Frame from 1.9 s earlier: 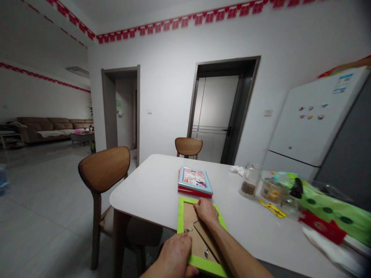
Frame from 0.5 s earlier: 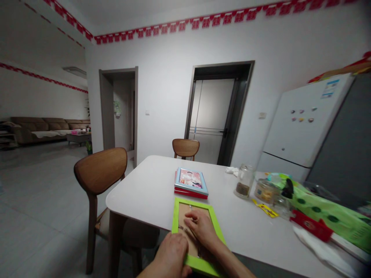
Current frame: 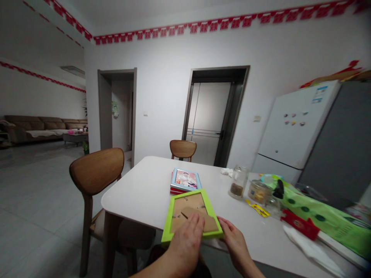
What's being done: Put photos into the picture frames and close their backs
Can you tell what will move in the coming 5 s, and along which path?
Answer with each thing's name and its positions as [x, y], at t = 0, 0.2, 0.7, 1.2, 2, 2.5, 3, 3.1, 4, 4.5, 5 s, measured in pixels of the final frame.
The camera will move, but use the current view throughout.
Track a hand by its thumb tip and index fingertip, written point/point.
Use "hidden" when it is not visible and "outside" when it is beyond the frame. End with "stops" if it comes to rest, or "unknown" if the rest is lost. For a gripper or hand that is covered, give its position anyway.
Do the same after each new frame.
green picture frame: [191, 215] [191, 207] [195, 226] [193, 227] [241, 228] [240, 223] stops
light blue picture frame: [186, 180] [186, 180] [186, 180] [186, 180] [186, 180] [186, 180] [184, 185] [184, 185] [187, 228] stops
left hand: [197, 239]/[203, 220] [187, 212]/[184, 194] [180, 235]/[174, 219] [177, 246]/[176, 228] [244, 259]/[233, 236] [197, 208]/[191, 201] [179, 189]/[180, 189] [180, 189]/[179, 187] [200, 262]/[204, 243] [196, 268]/[199, 243] [181, 259]/[179, 242]
right hand: [216, 219]/[212, 218] [198, 218]/[194, 214] [213, 223]/[212, 214] [212, 226]/[210, 218] [262, 229]/[258, 224] [204, 193]/[205, 189] [184, 201]/[183, 198] [184, 200]/[183, 196] [205, 226]/[201, 215] [206, 228]/[202, 223] [203, 220]/[201, 221]

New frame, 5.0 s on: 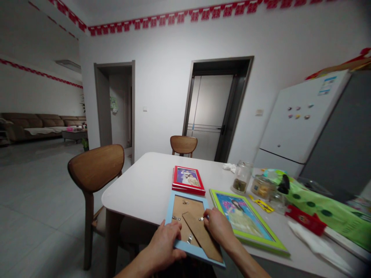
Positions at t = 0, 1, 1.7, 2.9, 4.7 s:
light blue picture frame: [192, 226] [189, 223] [188, 223] [192, 237] [194, 222]
brown backing board: [192, 224] [189, 217] [186, 220] [181, 204] [146, 204]
left hand: [185, 258]/[182, 240] [183, 259]/[179, 239] [184, 259]/[180, 238] [170, 211]/[171, 199] [151, 209]/[149, 200]
right hand: [207, 216]/[204, 217] [186, 223]/[183, 223] [179, 205]/[179, 209] [183, 204]/[182, 198] [213, 220]/[211, 209]

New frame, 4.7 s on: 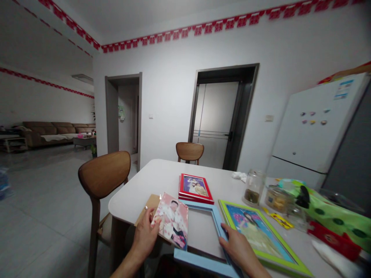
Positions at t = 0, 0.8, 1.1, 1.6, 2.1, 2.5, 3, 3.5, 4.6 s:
brown backing board: [148, 212] [148, 212] [148, 212] [148, 212] [148, 212] [148, 212] [157, 214] [162, 211] [204, 231]
pink portrait photo: [172, 219] [173, 219] [173, 201] [206, 228] [201, 229] [199, 230] [198, 229] [204, 231] hidden
left hand: [158, 219]/[156, 209] [171, 241]/[180, 228] [165, 209]/[167, 202] [182, 231]/[176, 214] [191, 276]/[191, 241] [191, 275]/[196, 254] [147, 234]/[153, 214] [153, 226]/[158, 211] [193, 267]/[193, 249]
right hand: [223, 235]/[221, 222] [220, 237]/[218, 231] [206, 229]/[204, 220] [219, 225]/[212, 213] [214, 223]/[210, 217] [211, 229]/[212, 215] [194, 228]/[192, 221] [170, 231]/[168, 219] [200, 261]/[194, 252]

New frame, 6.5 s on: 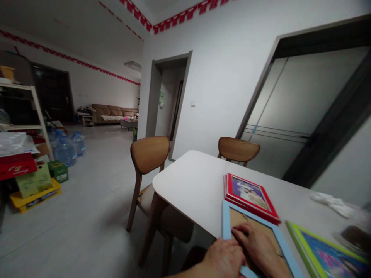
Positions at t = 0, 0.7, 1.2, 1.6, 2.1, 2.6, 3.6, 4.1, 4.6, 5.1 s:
light blue picture frame: [258, 243] [255, 242] [253, 241] [257, 246] [256, 246] [261, 252] [306, 238] outside outside outside
brown backing board: [258, 238] [253, 239] [250, 239] [254, 249] [254, 247] [260, 253] hidden hidden hidden hidden

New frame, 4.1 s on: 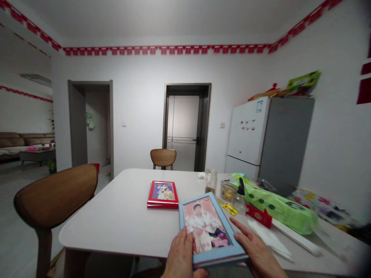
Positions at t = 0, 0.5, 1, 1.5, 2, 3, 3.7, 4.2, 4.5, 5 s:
light blue picture frame: [206, 227] [212, 218] [211, 223] [213, 225] stops
pink portrait photo: [206, 225] [211, 216] [211, 222] stops
red picture frame: [163, 193] [163, 193] [163, 193] [163, 193] [161, 208] [162, 246] [163, 246] [159, 246] stops
purple wedding photo: [163, 192] [163, 192] [163, 192] [163, 191] [161, 207] hidden hidden hidden hidden hidden
left hand: [203, 277]/[195, 234] [202, 245]/[195, 220] [191, 250]/[188, 224] [155, 216]/[152, 213] [150, 214]/[146, 212] outside/[175, 271] outside/[147, 261] outside/[141, 274] stops
right hand: [231, 228]/[228, 217] [236, 221]/[230, 216] [224, 221]/[222, 215] [164, 206]/[161, 200] [151, 220]/[149, 220] [177, 245]/[177, 231] [173, 233]/[171, 239] [160, 259]/[155, 259] [152, 263]/[148, 264] [147, 230]/[146, 234]

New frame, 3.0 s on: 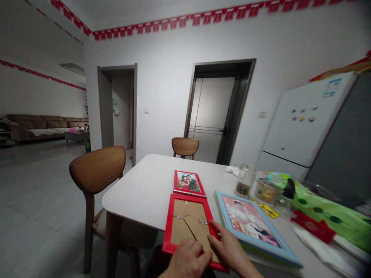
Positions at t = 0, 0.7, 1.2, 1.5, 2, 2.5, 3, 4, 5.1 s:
brown backing board: [192, 225] [193, 227] [189, 226] [188, 224] [189, 225] [188, 229] [188, 227] [167, 212] [139, 213]
purple wedding photo: hidden hidden hidden hidden hidden hidden hidden [195, 227] [184, 201]
left hand: [209, 266]/[210, 256] [185, 266]/[180, 239] [181, 269]/[175, 249] [182, 268]/[176, 248] [183, 268]/[177, 249] [185, 269]/[179, 246] [183, 268]/[177, 248] [155, 211]/[154, 202] [180, 218]/[187, 204]
right hand: [210, 233]/[208, 219] [204, 220]/[202, 225] [194, 241]/[188, 239] [186, 242]/[182, 243] [177, 212]/[176, 215] [185, 208]/[184, 206] [189, 223]/[190, 215] [198, 222]/[197, 214] [206, 221]/[210, 206]

